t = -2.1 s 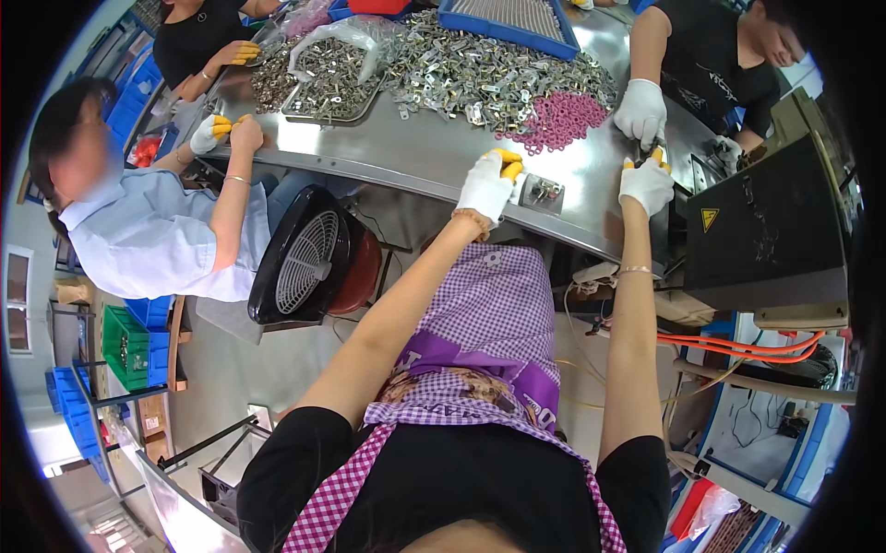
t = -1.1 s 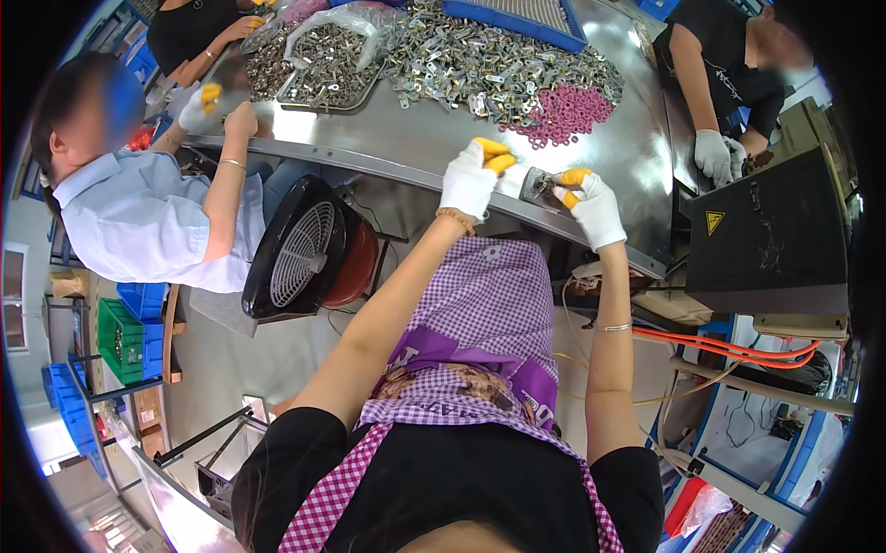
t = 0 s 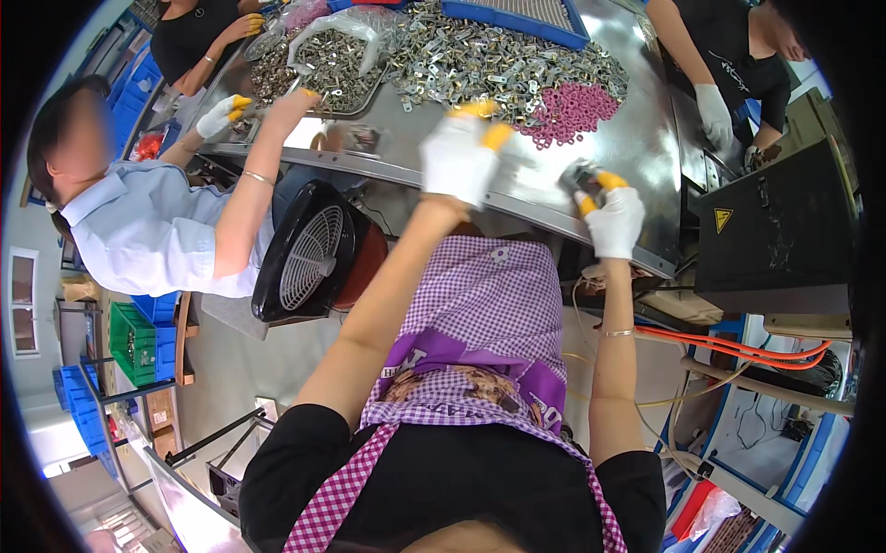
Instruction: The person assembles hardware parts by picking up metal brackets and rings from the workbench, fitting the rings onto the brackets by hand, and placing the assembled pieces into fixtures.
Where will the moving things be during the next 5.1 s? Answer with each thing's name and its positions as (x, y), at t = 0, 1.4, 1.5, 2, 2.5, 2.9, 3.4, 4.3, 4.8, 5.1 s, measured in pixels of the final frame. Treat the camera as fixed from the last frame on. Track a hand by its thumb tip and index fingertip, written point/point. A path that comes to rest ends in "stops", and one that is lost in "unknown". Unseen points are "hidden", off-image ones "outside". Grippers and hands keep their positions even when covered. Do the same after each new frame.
metal fixture block: (354, 140) (354, 140) (354, 140) (537, 185) (541, 182) (547, 184) (583, 177) (648, 155) (668, 146) hidden
left hand: (500, 132)/(486, 111) (508, 164)/(505, 147) (511, 163)/(507, 147) (523, 207)/(517, 169) (530, 176)/(522, 159) (529, 171)/(527, 161) (440, 100)/(420, 82) (455, 91)/(445, 82) (502, 153)/(497, 139) (516, 160)/(513, 158)
right hand: (580, 206)/(590, 181) (591, 145)/(596, 136) (587, 143)/(592, 137) (559, 182)/(560, 171) (547, 191)/(548, 178) (547, 195)/(552, 170) (585, 191)/(600, 176) (639, 156)/(654, 152) (618, 140)/(626, 129) (600, 131)/(601, 126)

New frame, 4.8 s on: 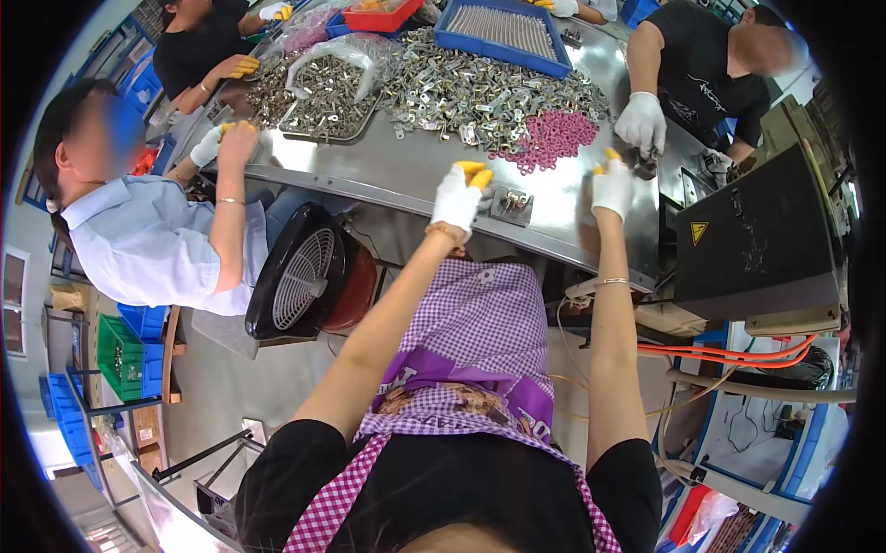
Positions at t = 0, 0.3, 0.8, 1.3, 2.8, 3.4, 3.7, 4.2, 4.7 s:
metal fixture block: (512, 206) (512, 206) (512, 206) (518, 211) (616, 171) stops
metal fixture block: hidden hidden (387, 172) (387, 172) (501, 203) (533, 212) stops
left hand: (486, 179)/(481, 167) (499, 186)/(496, 184) (477, 197)/(469, 185) (483, 193)/(476, 186) (449, 157)/(443, 156) (451, 160)/(452, 155) (474, 191)/(469, 182) (479, 192)/(475, 180) (480, 194)/(480, 182)
right hand: (596, 163)/(603, 152) (579, 155)/(579, 150) (563, 186)/(568, 180) (544, 214)/(544, 204) (618, 177)/(631, 172) stops

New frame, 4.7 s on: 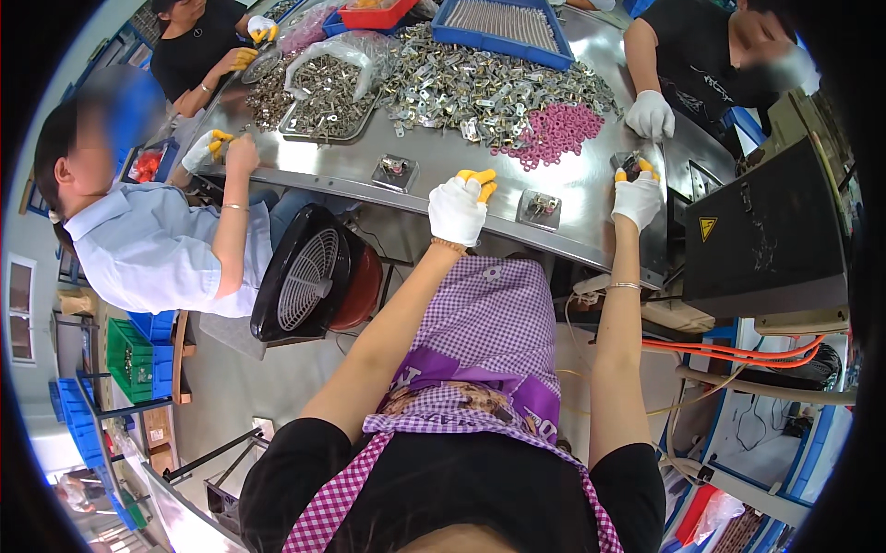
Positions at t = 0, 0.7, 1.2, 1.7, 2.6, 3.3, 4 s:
metal fixture block: (539, 209) (539, 209) (539, 209) (538, 210) (548, 221) (546, 214) (634, 172)
left hand: (485, 190)/(484, 178) (489, 188)/(484, 178) (489, 193)/(484, 180) (490, 188)/(482, 179) (530, 199)/(525, 192) (530, 199)/(526, 189) (620, 492)/(655, 457)
right hand: (623, 172)/(639, 165) (627, 167)/(646, 165) (581, 156)/(590, 156) (556, 211)/(558, 201) (541, 227)/(549, 204) (544, 223)/(549, 195) (630, 179)/(645, 180)

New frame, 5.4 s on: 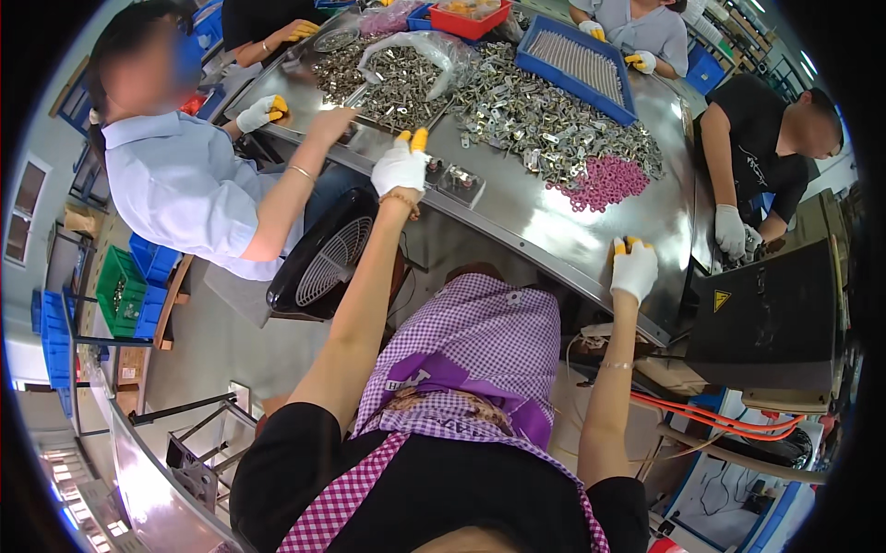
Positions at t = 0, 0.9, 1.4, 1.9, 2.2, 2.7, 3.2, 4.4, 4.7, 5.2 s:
metal fixture block: (461, 184) (585, 254) (586, 253) (586, 264) (657, 237) (672, 230) hidden hidden hidden hidden
metal fixture block: (433, 171) (553, 235) (553, 235) (553, 235) (553, 235) (553, 235) (553, 235) (577, 258) (643, 243) (671, 233)
metal fixture block: (367, 142) (367, 142) (367, 142) (367, 142) (367, 142) (367, 142) (367, 142) (367, 142) (367, 142) (460, 184)
metal fixture block: hidden hidden hidden hidden hidden hidden hidden (412, 161) (419, 164) (429, 169)
left hand: (426, 141)/(406, 139) (465, 147)/(463, 144) (588, 223)/(583, 219) (580, 235)/(576, 226) (533, 184)/(528, 177) (517, 153)/(516, 145) (530, 204)/(528, 196) (569, 236)/(563, 216) (465, 143)/(435, 133) (413, 144)/(398, 139)
right hand: (623, 243)/(630, 243) (602, 253)/(607, 245) (591, 257)/(594, 246) (590, 270)/(600, 249) (650, 242)/(665, 240) (664, 232)/(678, 235) (620, 201)/(624, 202) (575, 266)/(587, 246) (633, 252)/(648, 243) (666, 239)/(681, 237)

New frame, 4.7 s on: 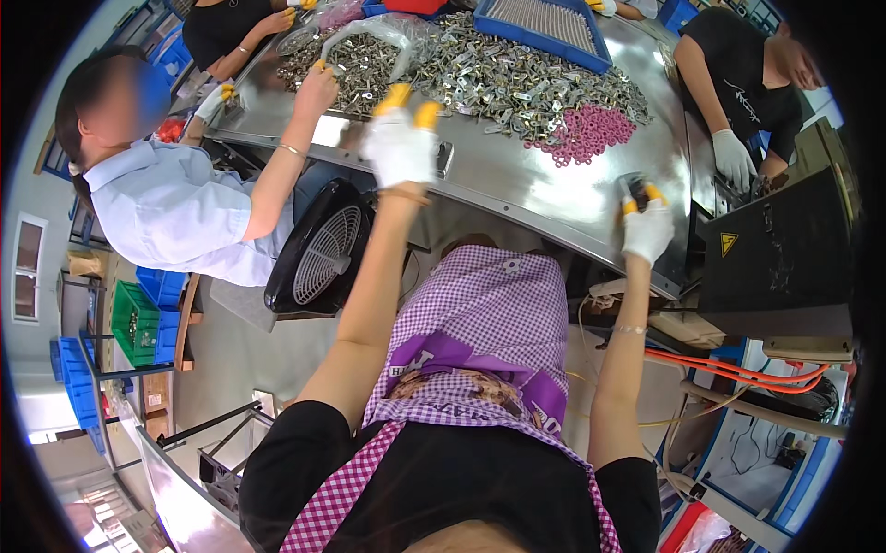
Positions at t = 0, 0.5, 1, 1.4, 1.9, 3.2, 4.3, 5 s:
metal fixture block: (634, 188) (663, 175) (665, 175) (666, 175) (670, 179) hidden hidden hidden
metal fixture block: (440, 159) (432, 158) (571, 207) (571, 207) (571, 207) (571, 207) (575, 209) (581, 210)
metal fixture block: (385, 146) (396, 150) (536, 193) stops
left hand: (426, 116)/(395, 113) (378, 128)/(364, 126) (496, 146)/(486, 135) (487, 143)/(479, 135) (492, 165)/(483, 164) (492, 170)/(480, 167) (531, 163)/(525, 152) (576, 188)/(567, 179)
right hand: (626, 199)/(640, 188) (659, 181)/(675, 177) unknown

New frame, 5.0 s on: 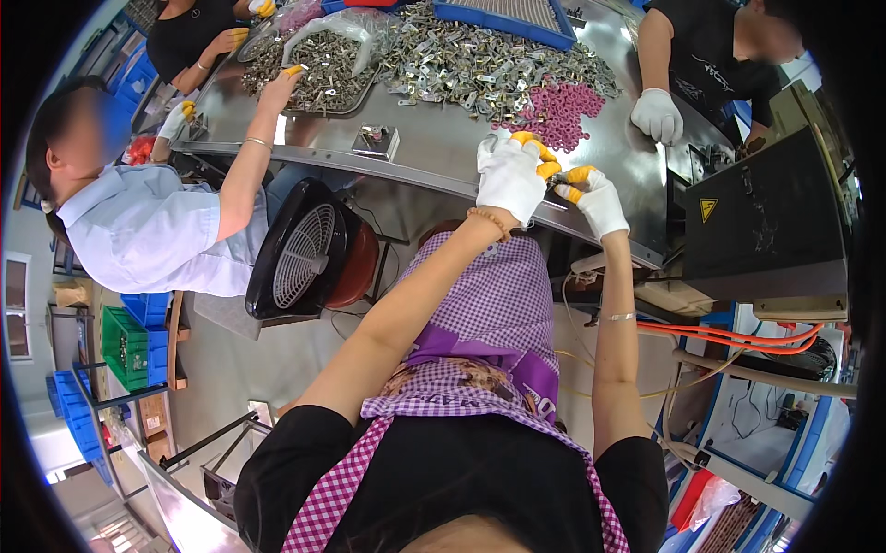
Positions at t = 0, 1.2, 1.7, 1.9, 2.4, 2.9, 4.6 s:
metal fixture block: (556, 188) (626, 146) (664, 143) hidden hidden hidden hidden
metal fixture block: (510, 174) (510, 174) (510, 174) (510, 174) (509, 175) (511, 178) (639, 153)
metal fixture block: (375, 141) (375, 141) (375, 141) (375, 141) (375, 141) (375, 141) (444, 157)
left hand: (550, 166)/(540, 159) (456, 120)/(455, 113) (458, 133)/(456, 122) (459, 136)/(457, 130) (487, 173)/(482, 153) (494, 191)/(492, 164) (404, 123)/(385, 123)
right hand: (560, 191)/(563, 182) (625, 159)/(637, 160) (618, 141)/(633, 132) (588, 144)/(590, 139) (528, 176)/(530, 169) (527, 180)/(528, 169) (629, 160)/(644, 162)

